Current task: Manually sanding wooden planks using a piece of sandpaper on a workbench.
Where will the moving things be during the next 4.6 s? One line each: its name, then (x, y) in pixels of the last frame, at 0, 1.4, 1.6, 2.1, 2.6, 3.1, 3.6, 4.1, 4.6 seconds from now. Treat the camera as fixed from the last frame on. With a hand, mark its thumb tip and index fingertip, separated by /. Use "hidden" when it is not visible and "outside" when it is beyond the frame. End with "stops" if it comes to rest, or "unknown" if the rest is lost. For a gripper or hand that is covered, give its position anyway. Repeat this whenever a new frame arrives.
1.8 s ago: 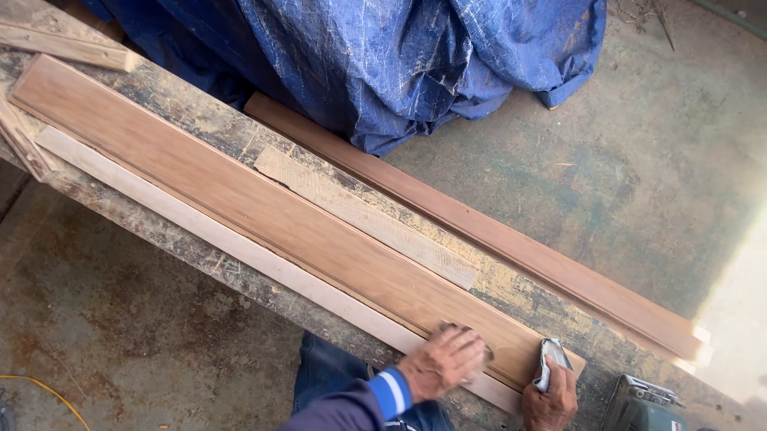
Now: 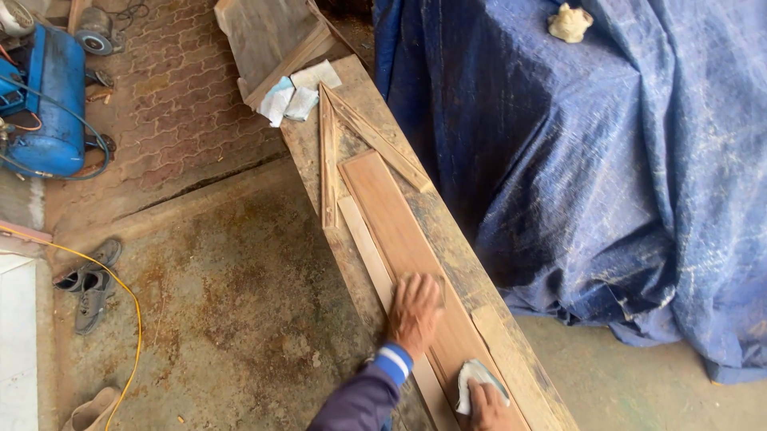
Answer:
brown worn sanding pad: (419, 293) (389, 239) (384, 220) (441, 301) (376, 202) (360, 176) (354, 177) (356, 173) (397, 242)
folded blue-white sandpaper: hidden hidden (469, 376) (456, 376) (454, 379) (406, 253) (434, 281) (457, 320) (477, 401)
left hand: (443, 311)/(436, 283) (387, 252)/(402, 243) (377, 233)/(394, 230) (430, 309)/(449, 303) (373, 213)/(391, 211) (354, 189)/(373, 184) (345, 193)/(367, 183) (346, 190)/(366, 181) (397, 258)/(411, 250)

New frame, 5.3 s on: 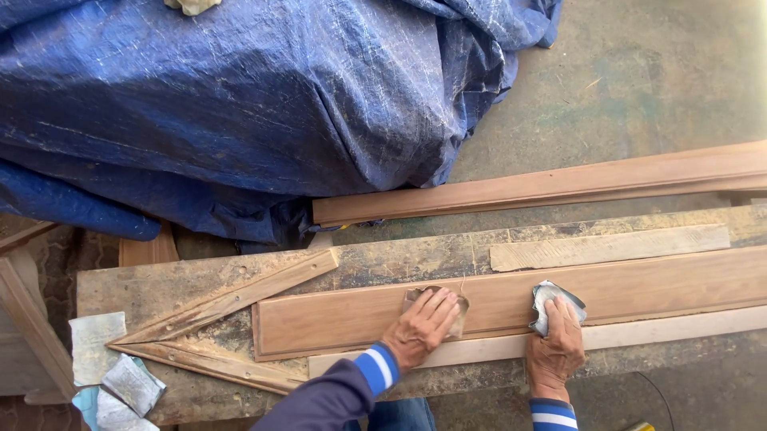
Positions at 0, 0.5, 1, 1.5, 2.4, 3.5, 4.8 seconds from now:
brown worn sanding pad: (435, 312) (432, 312) (402, 325) (358, 339) (485, 319) (490, 316) (374, 331)
left hand: (440, 326)/(452, 305) (437, 325)/(448, 303) (409, 337)/(421, 316) (370, 349)/(386, 328) (479, 335)/(503, 318) (489, 338)/(509, 320) (384, 351)/(385, 323)

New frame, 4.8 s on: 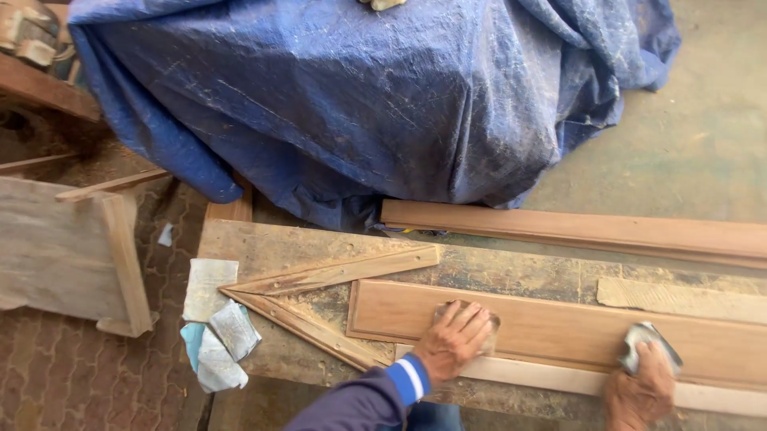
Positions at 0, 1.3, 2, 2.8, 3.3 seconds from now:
brown worn sanding pad: (467, 327) (357, 308) (360, 306) (351, 306) (357, 310)
folded blue-white sandpaper: (650, 348) (517, 339) (419, 321) (541, 301) (481, 315)
left hand: (476, 349)/(481, 323) (366, 331)/(378, 305) (363, 330)/(380, 304) (355, 333)/(367, 306) (356, 336)/(373, 307)
right hand: (632, 362)/(635, 350) (500, 338)/(513, 330) (424, 329)/(422, 309) (535, 308)/(538, 290) (482, 322)/(481, 306)

